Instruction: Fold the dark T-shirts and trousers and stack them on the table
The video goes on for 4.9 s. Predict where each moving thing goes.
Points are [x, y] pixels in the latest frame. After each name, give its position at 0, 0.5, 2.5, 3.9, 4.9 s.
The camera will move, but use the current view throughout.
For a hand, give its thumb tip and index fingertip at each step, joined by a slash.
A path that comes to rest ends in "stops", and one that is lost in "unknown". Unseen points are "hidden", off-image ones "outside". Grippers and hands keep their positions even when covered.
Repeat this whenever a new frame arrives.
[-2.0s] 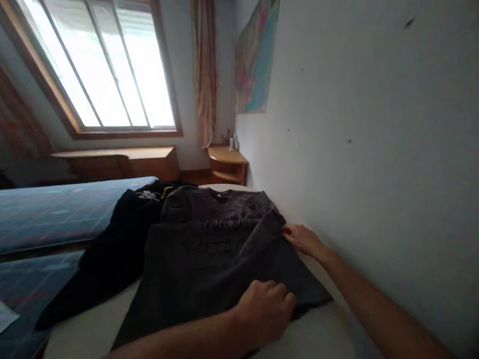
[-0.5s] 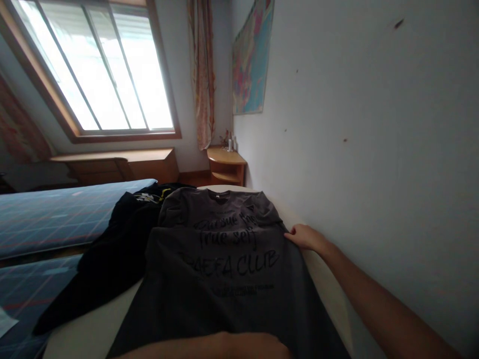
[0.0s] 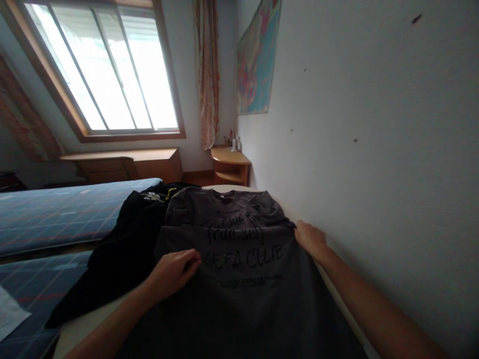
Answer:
dark grey T-shirt with black lettering: [236, 260] [233, 257] [232, 271] [235, 270] [237, 266]
left hand: [198, 263]/[198, 267] [161, 251]/[158, 248] [177, 249]/[174, 252] [321, 351]/[328, 340] [236, 225]/[234, 214]
right hand: [296, 228]/[298, 230] [274, 230]/[273, 226] outside [285, 225]/[279, 213] [266, 205]/[265, 202]

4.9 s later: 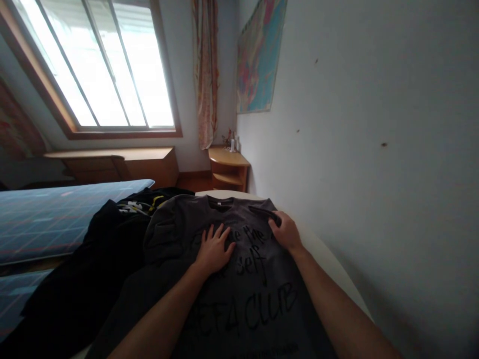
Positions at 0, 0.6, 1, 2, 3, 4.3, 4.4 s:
left hand: [233, 244]/[230, 228] [236, 245]/[242, 232] [236, 245]/[243, 235] [238, 246]/[245, 234] [240, 247]/[243, 228] [230, 238]/[228, 226] [230, 239]/[228, 226]
right hand: [270, 219]/[268, 215] [259, 231]/[258, 235] [257, 234]/[262, 219] [259, 204]/[258, 204] [248, 216]/[255, 207] [245, 224]/[245, 227] [242, 230]/[246, 225]

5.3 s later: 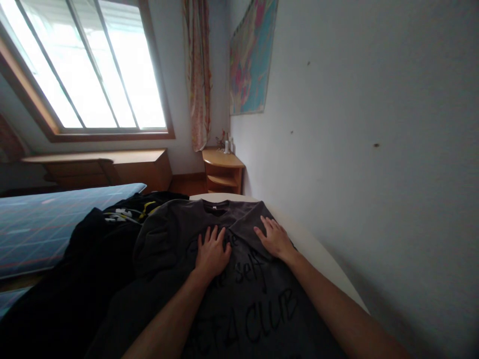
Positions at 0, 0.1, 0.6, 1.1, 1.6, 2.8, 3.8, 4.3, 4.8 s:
dark grey T-shirt with black lettering: [231, 303] [231, 303] [231, 304] [232, 302] [230, 299] [225, 318] [229, 317] [229, 317] [230, 313]
left hand: [227, 244]/[225, 229] [228, 245]/[225, 229] [229, 245]/[226, 230] [186, 209]/[185, 201] [178, 195]/[179, 197] [221, 238]/[217, 225] [217, 266]/[216, 248] outside [257, 335]/[267, 296]
right hand: [256, 228]/[261, 217] [255, 231]/[261, 220] [241, 230]/[250, 217] [242, 226]/[251, 215] [243, 225]/[252, 214] [242, 319]/[235, 276] [272, 243]/[275, 233] [272, 243]/[274, 232] [283, 239]/[283, 231]

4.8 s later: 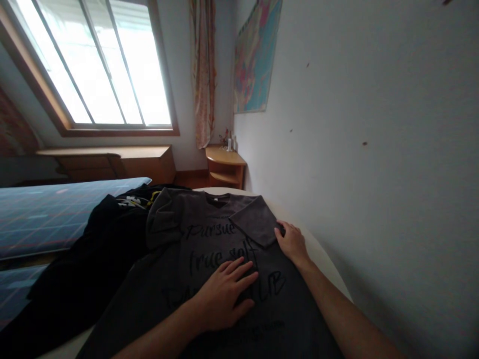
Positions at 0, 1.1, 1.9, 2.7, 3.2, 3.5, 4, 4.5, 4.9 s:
dark grey T-shirt with black lettering: [226, 287] [222, 285] [219, 289] [215, 293] [211, 291] [211, 291] [211, 290] [208, 287] [208, 282]
left hand: [248, 302]/[259, 272] [235, 261]/[238, 241] [233, 255]/[236, 237] [242, 228]/[241, 218] [230, 226]/[233, 214] [227, 221]/[228, 211] [225, 223]/[225, 216] [226, 224]/[226, 216] [228, 226]/[230, 215]
right hand: [277, 228]/[278, 222] [259, 239]/[249, 226] [253, 264]/[248, 249] [257, 300]/[248, 282] [255, 318]/[244, 294] [248, 302]/[244, 296] [250, 339]/[247, 323] [236, 244]/[234, 242] [226, 209]/[228, 200]

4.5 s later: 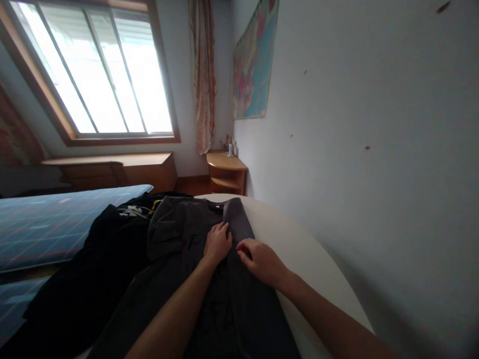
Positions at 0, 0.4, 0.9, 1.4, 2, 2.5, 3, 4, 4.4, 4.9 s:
dark grey T-shirt with black lettering: [211, 301] [211, 295] [210, 289] [210, 287] [210, 287] [210, 287] [209, 293] [211, 304] [231, 289] [239, 282]
left hand: [228, 233]/[228, 224] [230, 234]/[233, 223] [230, 233]/[231, 224] [230, 233]/[231, 221] [230, 233]/[226, 221] [230, 233]/[227, 222] [232, 233]/[234, 225] [276, 284]/[277, 282] [294, 273]/[297, 273] [272, 266]/[272, 248]
right hand: [239, 254]/[236, 252] [228, 217]/[230, 208] [226, 205]/[227, 200] [226, 199]/[229, 203] [225, 203]/[228, 198] [225, 202]/[226, 199] [239, 210]/[242, 206] [247, 221]/[241, 214] [264, 217]/[258, 211] [260, 220]/[262, 213]

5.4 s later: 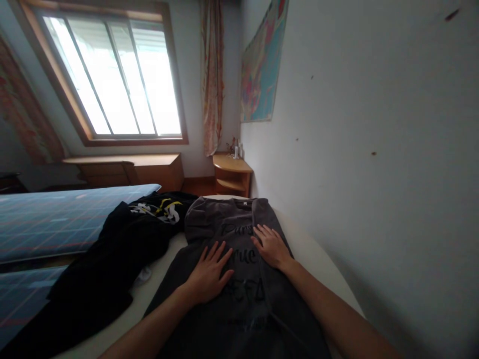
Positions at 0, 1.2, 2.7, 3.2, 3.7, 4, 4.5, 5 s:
left hand: [232, 270]/[233, 250] outside/[293, 336] unknown
right hand: [252, 239]/[253, 229] [281, 260]/[289, 264] [287, 266]/[289, 262] [278, 259]/[269, 248] [261, 260]/[258, 262] [261, 263]/[258, 265] [283, 239]/[280, 233] [280, 237]/[285, 246]

